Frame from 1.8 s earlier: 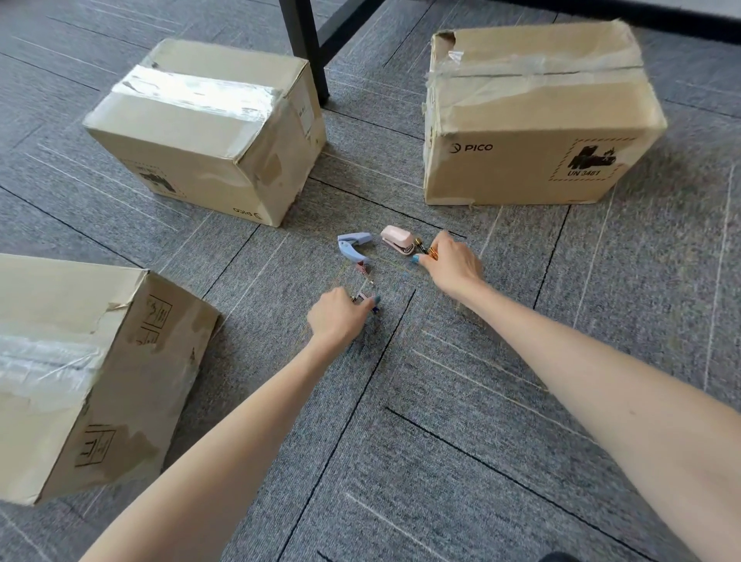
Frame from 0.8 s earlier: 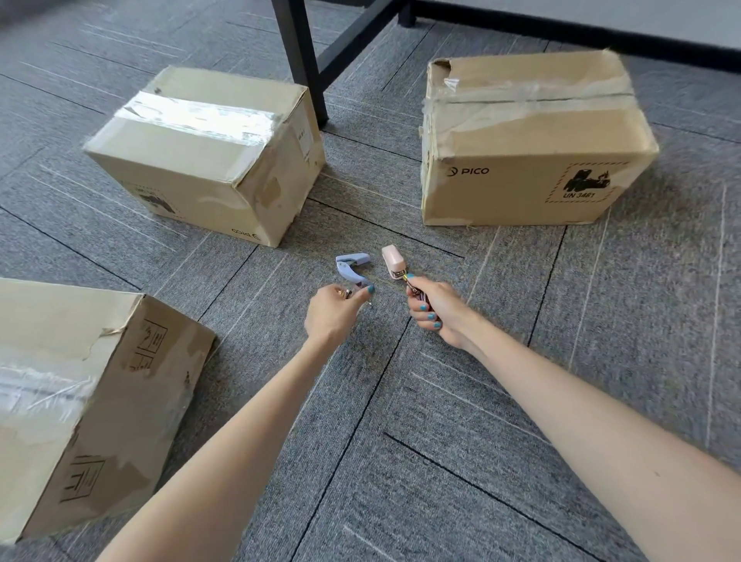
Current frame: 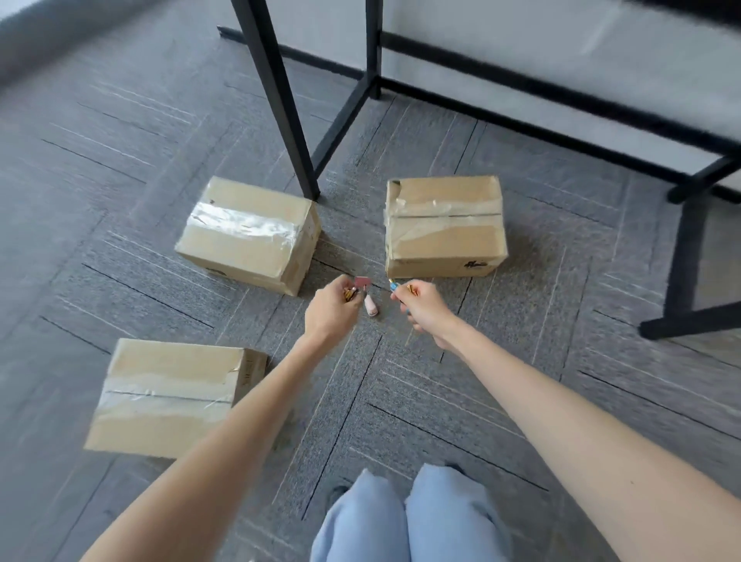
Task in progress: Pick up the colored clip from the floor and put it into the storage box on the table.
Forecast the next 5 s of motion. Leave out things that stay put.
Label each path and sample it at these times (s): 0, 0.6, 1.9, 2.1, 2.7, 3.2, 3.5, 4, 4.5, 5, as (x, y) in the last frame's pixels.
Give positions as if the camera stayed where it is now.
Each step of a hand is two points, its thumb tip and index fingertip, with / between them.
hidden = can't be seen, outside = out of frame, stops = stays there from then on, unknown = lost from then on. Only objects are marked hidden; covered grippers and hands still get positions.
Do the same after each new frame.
bunch of binder clips and batteries: (353, 290) outside outside outside outside outside outside outside outside outside
bunch of batteries: (406, 289) outside outside outside outside outside stops
left hand: (362, 290)/(361, 290) outside outside outside outside outside outside outside outside outside
right hand: (398, 291)/(393, 299) outside outside outside outside outside outside outside outside outside

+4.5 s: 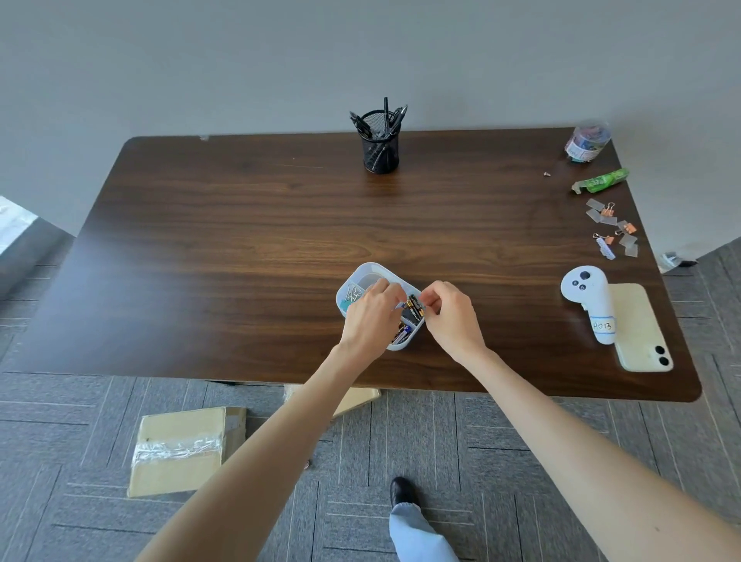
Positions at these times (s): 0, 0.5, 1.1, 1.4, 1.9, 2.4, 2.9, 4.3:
small blue stapler: (284, 473) (284, 473) (284, 473) (284, 473) (284, 472) (263, 472) (187, 475) (360, 272)
small pink stapler: (301, 461) (301, 461) (301, 461) (301, 461) (300, 463) (285, 463) (232, 446) (391, 289)
left hand: (394, 305)/(401, 297) (304, 408)/(306, 396) (256, 521)/(256, 508) (270, 500)/(268, 495) (291, 478)/(280, 458) (272, 475)/(258, 464) (196, 476)/(176, 452) (367, 283)/(362, 255)
right hand: (429, 306)/(422, 301) (352, 408)/(346, 402) (289, 511)/(291, 503) (301, 487)/(302, 481) (303, 465)/(293, 451) (289, 467)/(282, 456) (232, 449)/(233, 439) (398, 281)/(402, 272)

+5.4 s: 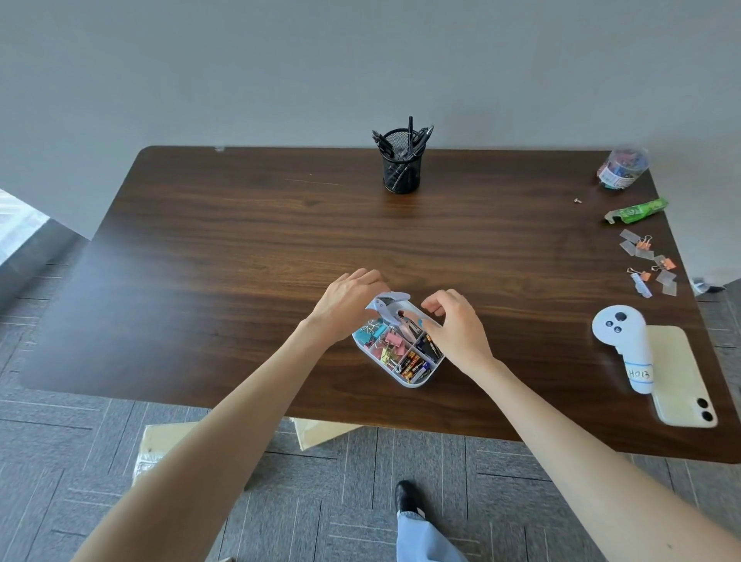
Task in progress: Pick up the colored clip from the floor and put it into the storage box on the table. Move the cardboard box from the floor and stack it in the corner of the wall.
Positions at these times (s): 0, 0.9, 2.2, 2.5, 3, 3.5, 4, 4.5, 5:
clear plastic storage box: (399, 342) (399, 342) (366, 297) (339, 247) (331, 194) (334, 180) stops
small blue stapler: (388, 304) (390, 304) (314, 165) stops
small pink stapler: (411, 321) hidden (332, 171) stops
left hand: (384, 307)/(391, 285) (360, 312)/(362, 291) (318, 291)/(321, 294) (296, 253)/(300, 256) (290, 200)/(295, 204) (295, 185)/(298, 188) (290, 230)/(291, 232) (227, 416)/(233, 410) outside
right hand: (420, 316)/(425, 304) (388, 312)/(397, 290) (408, 286)/(409, 284) (370, 251)/(376, 235) (366, 199)/(369, 178) (367, 186)/(371, 164) (351, 224)/(350, 213) (295, 397)/(298, 391) outside

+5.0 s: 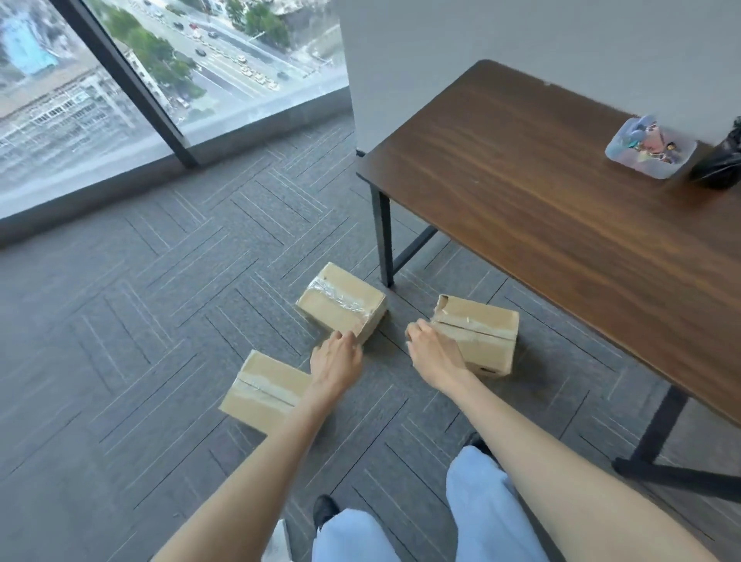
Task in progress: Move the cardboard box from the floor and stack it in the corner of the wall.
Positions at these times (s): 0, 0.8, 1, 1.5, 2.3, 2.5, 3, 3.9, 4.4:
cardboard box with matte tape: (269, 394) (269, 394) (269, 394) (274, 403) (188, 294) (171, 243) (181, 144) (313, 131) (355, 186)
left hand: (356, 342)/(352, 342) (242, 410)/(238, 407) (255, 400)/(226, 402) (250, 396)/(222, 409) (143, 267)/(81, 260) (118, 210)/(51, 194) (139, 105)/(97, 76) (301, 105)/(286, 83) (347, 166)/(339, 149)
right hand: (408, 337)/(410, 333) (278, 391)/(284, 384) (280, 388)/(288, 365) (277, 387)/(283, 372) (197, 274)/(236, 250) (180, 221)/(229, 198) (194, 127)/(232, 122) (324, 123)/(344, 127) (362, 181)/(376, 182)

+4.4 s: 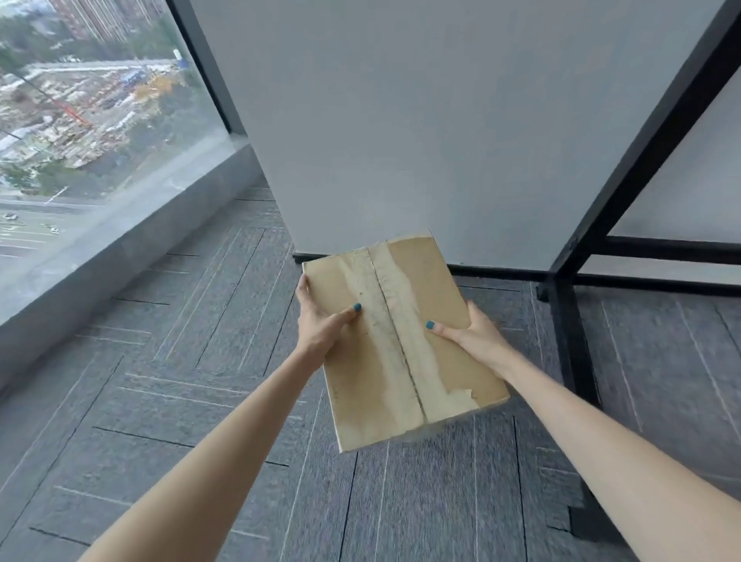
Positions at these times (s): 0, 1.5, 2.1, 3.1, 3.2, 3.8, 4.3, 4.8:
cardboard box with matte tape: (399, 341) (418, 348) (431, 302) (435, 318) stops
left hand: (359, 305)/(309, 273) (382, 385)/(376, 339) (378, 325)/(407, 297) (407, 367)/(400, 345) (410, 395)/(400, 369) unknown
right hand: (428, 324)/(447, 308) (418, 403)/(416, 348) (488, 339)/(458, 300) (470, 380)/(452, 347) (473, 401)/(457, 368) unknown

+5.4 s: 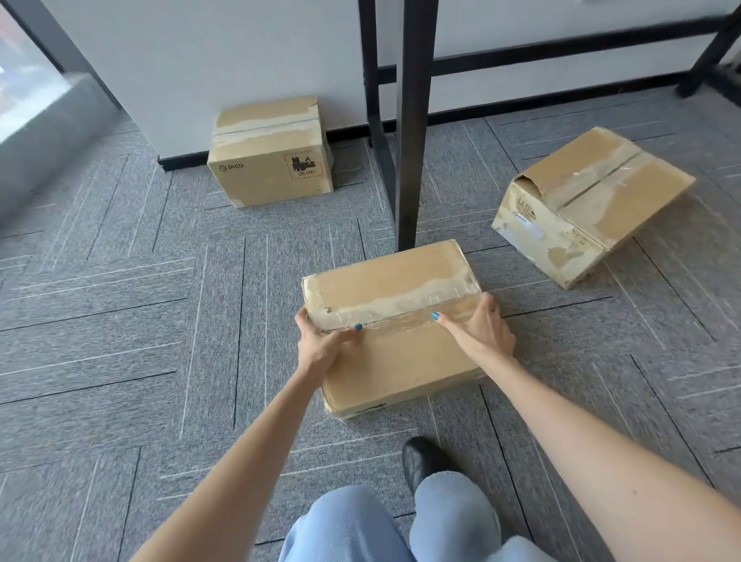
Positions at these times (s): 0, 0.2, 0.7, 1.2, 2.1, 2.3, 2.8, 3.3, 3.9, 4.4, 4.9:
cardboard box with shiny tape: (396, 327) (373, 305) (303, 261) (254, 142) (258, 88) (257, 102) (250, 100) (251, 92) (247, 80) (231, 40) (231, 40)
left hand: (363, 330)/(312, 308) (336, 308)/(283, 287) (241, 242)/(186, 230) (169, 90)/(110, 74) (194, 44)/(164, 30) (197, 61)/(169, 53) (205, 84)/(175, 62) (200, 120)/(195, 66) (205, 117)/(200, 66) (212, 29)/(216, 22) outside
right hand: (433, 314)/(485, 296) (410, 294)/(459, 273) (335, 234)/(384, 219) (272, 68)/(324, 54) (267, 31)/(304, 34) (266, 48)/(300, 49) (259, 70)/(284, 38) (281, 99)/(282, 52) (281, 95)/(283, 51) (264, 14)/(278, 14) outside

